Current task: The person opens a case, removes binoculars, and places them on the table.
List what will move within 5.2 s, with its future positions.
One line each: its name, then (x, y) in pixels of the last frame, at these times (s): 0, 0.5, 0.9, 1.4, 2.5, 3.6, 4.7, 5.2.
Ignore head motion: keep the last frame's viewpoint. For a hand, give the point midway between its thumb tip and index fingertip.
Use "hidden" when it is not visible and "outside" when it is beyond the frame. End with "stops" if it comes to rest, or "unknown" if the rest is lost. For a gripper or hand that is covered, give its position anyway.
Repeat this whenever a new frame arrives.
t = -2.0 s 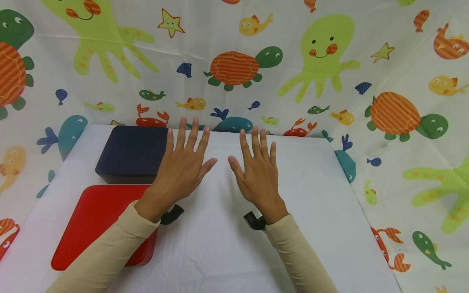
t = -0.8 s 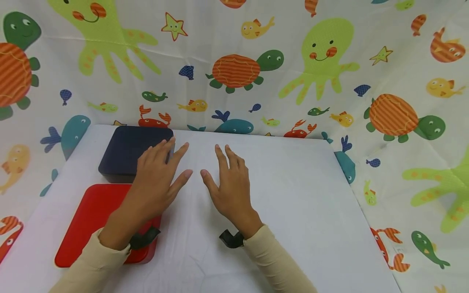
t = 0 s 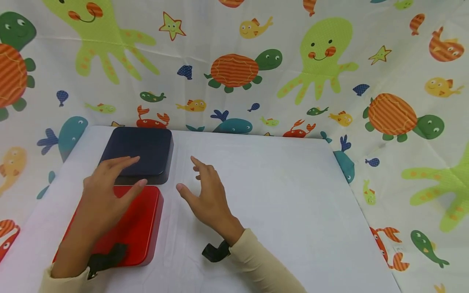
red square lid: (110, 225) (110, 225) (110, 225) (110, 225) (111, 226) (162, 212) (206, 215) (210, 218)
left hand: (136, 172) (103, 184) (83, 194) (71, 203) (70, 221) (127, 209) (174, 215) (180, 216)
right hand: (180, 170) (167, 178) (158, 185) (147, 197) (145, 211) (196, 200) (233, 207) (235, 210)

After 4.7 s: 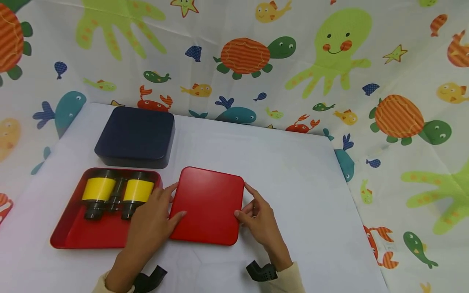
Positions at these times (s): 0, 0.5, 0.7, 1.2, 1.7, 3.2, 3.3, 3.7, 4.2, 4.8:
yellow and black binoculars: (116, 194) (116, 194) (116, 194) (116, 194) (116, 194) (121, 194) (121, 197) (124, 202) stops
left hand: (175, 203) (181, 204) (182, 205) (185, 205) (159, 195) (104, 192) (103, 194) (100, 202) (100, 206) (97, 205)
right hand: (235, 199) (236, 201) (236, 202) (232, 201) (196, 193) (128, 190) (127, 192) stops

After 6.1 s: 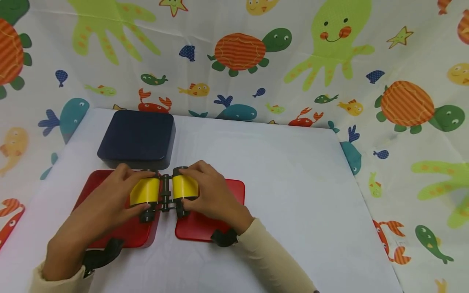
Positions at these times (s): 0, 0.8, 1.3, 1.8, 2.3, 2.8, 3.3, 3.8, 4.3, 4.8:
yellow and black binoculars: (166, 193) (187, 195) (207, 199) (220, 202) (232, 203) (240, 202) (251, 203) (263, 206) (271, 210) (280, 212)
left hand: (145, 195) (169, 196) (190, 200) (204, 203) (218, 203) (227, 201) (240, 201) (252, 204) (261, 206) (271, 208)
right hand: (174, 187) (198, 189) (218, 195) (230, 198) (243, 199) (252, 199) (263, 201) (276, 205) (286, 208) (295, 211)

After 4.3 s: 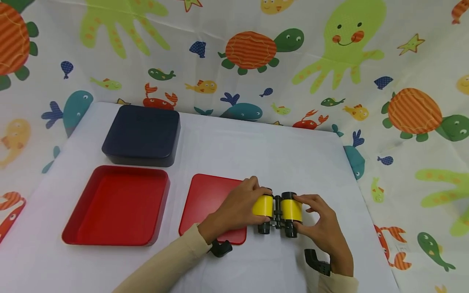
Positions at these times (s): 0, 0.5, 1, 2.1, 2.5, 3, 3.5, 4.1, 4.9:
yellow and black binoculars: (278, 212) (287, 214) stops
left hand: (267, 207) (276, 210) (280, 210) (268, 200) (257, 194) (232, 175) (220, 175) (190, 168) (158, 153)
right hand: (291, 210) (299, 213) (302, 214) (280, 195) (264, 183) (244, 168) (229, 159) (214, 161) (188, 154)

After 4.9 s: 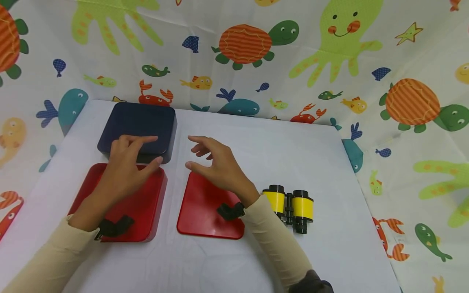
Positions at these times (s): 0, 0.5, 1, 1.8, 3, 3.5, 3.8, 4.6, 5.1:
navy blue square lid: (138, 128) (138, 128) (138, 128) (138, 128) (138, 127) (137, 126) (137, 124) (161, 124) (180, 126)
left hand: (153, 150) (142, 140) (132, 132) (105, 121) (110, 122) (108, 123) (107, 120) (132, 118) (152, 121)
right hand: (183, 151) (176, 149) (170, 143) (161, 132) (159, 131) (159, 131) (161, 130) (187, 127) (202, 130)

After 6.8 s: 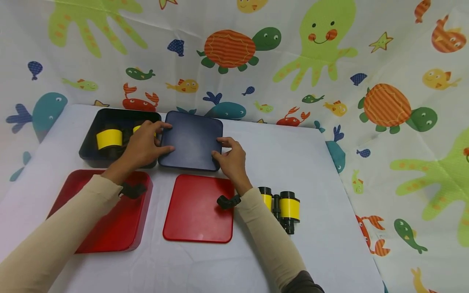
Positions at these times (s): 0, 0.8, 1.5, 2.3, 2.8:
navy blue square lid: (191, 141) (197, 146) (198, 145) (202, 150) (203, 153)
left hand: (167, 137) (174, 143) (175, 145) (180, 153) (178, 151)
right hand: (210, 145) (215, 150) (215, 148) (219, 152) (206, 146)

